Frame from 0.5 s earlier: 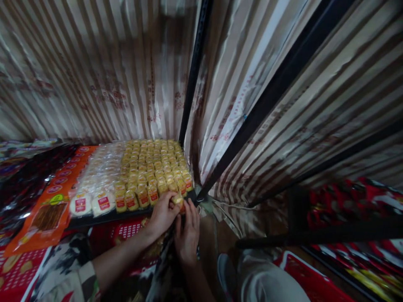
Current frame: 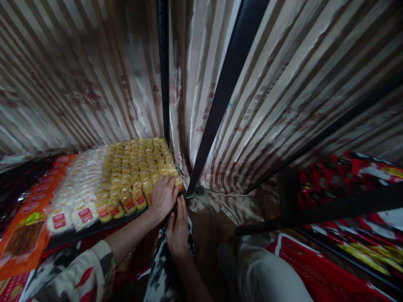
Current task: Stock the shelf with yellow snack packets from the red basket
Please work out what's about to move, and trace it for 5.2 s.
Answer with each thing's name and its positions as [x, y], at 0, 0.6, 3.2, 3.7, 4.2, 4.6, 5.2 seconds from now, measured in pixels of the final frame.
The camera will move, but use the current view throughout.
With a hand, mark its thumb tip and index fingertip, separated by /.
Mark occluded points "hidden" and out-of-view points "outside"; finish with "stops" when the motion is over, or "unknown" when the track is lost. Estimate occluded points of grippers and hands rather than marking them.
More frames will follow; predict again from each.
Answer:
yellow snack packet: hidden hidden hidden [129, 231] [110, 231] [101, 215] [105, 208]
right hand: [175, 214]/[178, 198] [171, 205]/[179, 189] [136, 236]/[133, 234] [135, 242]/[127, 238] [113, 237]/[111, 228] [104, 221]/[105, 210] [116, 216]/[117, 205]

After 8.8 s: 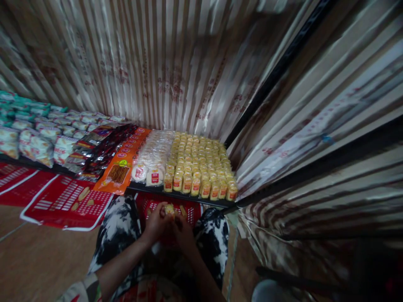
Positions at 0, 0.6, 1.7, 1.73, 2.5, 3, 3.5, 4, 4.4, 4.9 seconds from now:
yellow snack packet: [169, 211] [199, 208] [197, 191] [197, 191] [194, 191] [198, 191] [200, 191] [200, 193] [198, 194] [202, 203]
left hand: [170, 214]/[168, 206] [196, 212]/[197, 201] [195, 199]/[193, 186] [195, 198]/[193, 185] [192, 195]/[193, 185] [196, 194]/[197, 182] [198, 194]/[198, 183] [198, 197]/[198, 185] [196, 199]/[196, 185] [197, 207]/[203, 195]
right hand: [173, 221]/[171, 216] [197, 220]/[200, 212] [197, 199]/[201, 193] [197, 199]/[201, 192] [199, 201]/[201, 193] [212, 204]/[215, 195] [217, 197]/[227, 190] [208, 196]/[218, 187] [207, 195]/[220, 187] [213, 188]/[232, 184]

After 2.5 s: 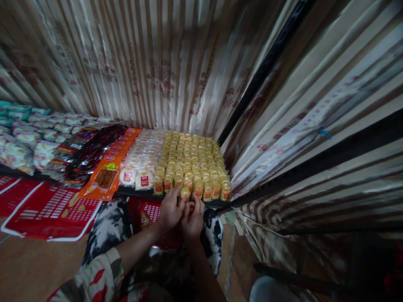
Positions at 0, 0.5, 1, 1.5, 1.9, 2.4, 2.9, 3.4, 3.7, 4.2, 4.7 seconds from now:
yellow snack packet: [185, 194] [189, 193] [191, 193] [191, 196] [189, 196] [193, 206] [192, 215] hidden hidden hidden hidden
left hand: [183, 198]/[184, 187] [187, 196]/[188, 184] [189, 196]/[189, 185] [189, 200]/[189, 187] [187, 201]/[187, 187] [189, 210]/[195, 197] [183, 220]/[192, 213] [181, 234]/[189, 230] [200, 216]/[208, 213] [204, 204]/[211, 202] [213, 171]/[209, 161]
right hand: [189, 204]/[193, 195] [203, 207]/[207, 197] [208, 199]/[219, 191] [199, 198]/[210, 188] [199, 197]/[213, 188] [205, 190]/[225, 184] unknown

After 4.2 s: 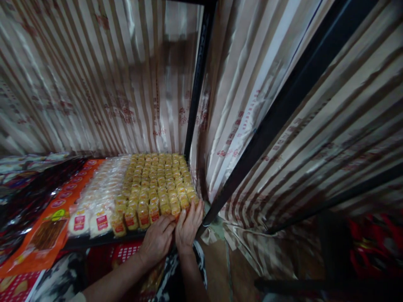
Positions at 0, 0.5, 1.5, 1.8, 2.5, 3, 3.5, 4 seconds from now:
left hand: [169, 231]/[177, 226] [176, 189]/[173, 178] [179, 179]/[172, 172] [176, 174]/[172, 168] [174, 168]/[171, 166] unknown

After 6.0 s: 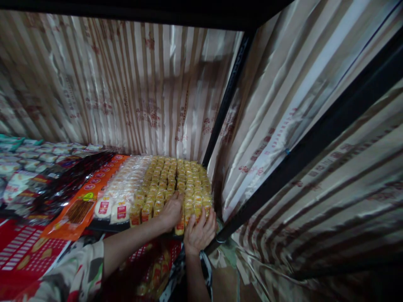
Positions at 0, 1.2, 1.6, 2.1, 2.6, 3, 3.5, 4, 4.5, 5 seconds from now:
left hand: [179, 209]/[185, 193] [177, 248]/[186, 234] [172, 251]/[181, 243] [173, 255]/[181, 244] [169, 249]/[179, 239] [168, 248]/[179, 235] [170, 238]/[176, 224] [169, 231]/[173, 226] [169, 230]/[177, 222] [167, 228]/[178, 219]
right hand: [195, 216]/[205, 208] [197, 226]/[209, 214] [191, 228]/[202, 214] [189, 224]/[206, 215] [190, 227]/[207, 216] [192, 227]/[206, 215] [180, 201]/[186, 188] [160, 179]/[167, 173] [160, 175]/[168, 170] [172, 174]/[176, 173]

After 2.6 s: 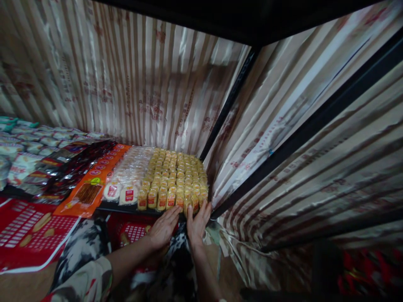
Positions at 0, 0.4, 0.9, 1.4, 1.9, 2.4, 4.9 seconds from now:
left hand: [173, 225]/[181, 217] [173, 224]/[182, 214] [174, 216]/[179, 206] [173, 211]/[176, 207] [173, 211]/[180, 204] [171, 209]/[180, 202] [175, 209]/[182, 200]
right hand: [192, 208]/[205, 200] [193, 207]/[204, 199] [185, 186]/[189, 176] [164, 168]/[170, 163] [165, 165]/[171, 161] [174, 165]/[177, 164] unknown

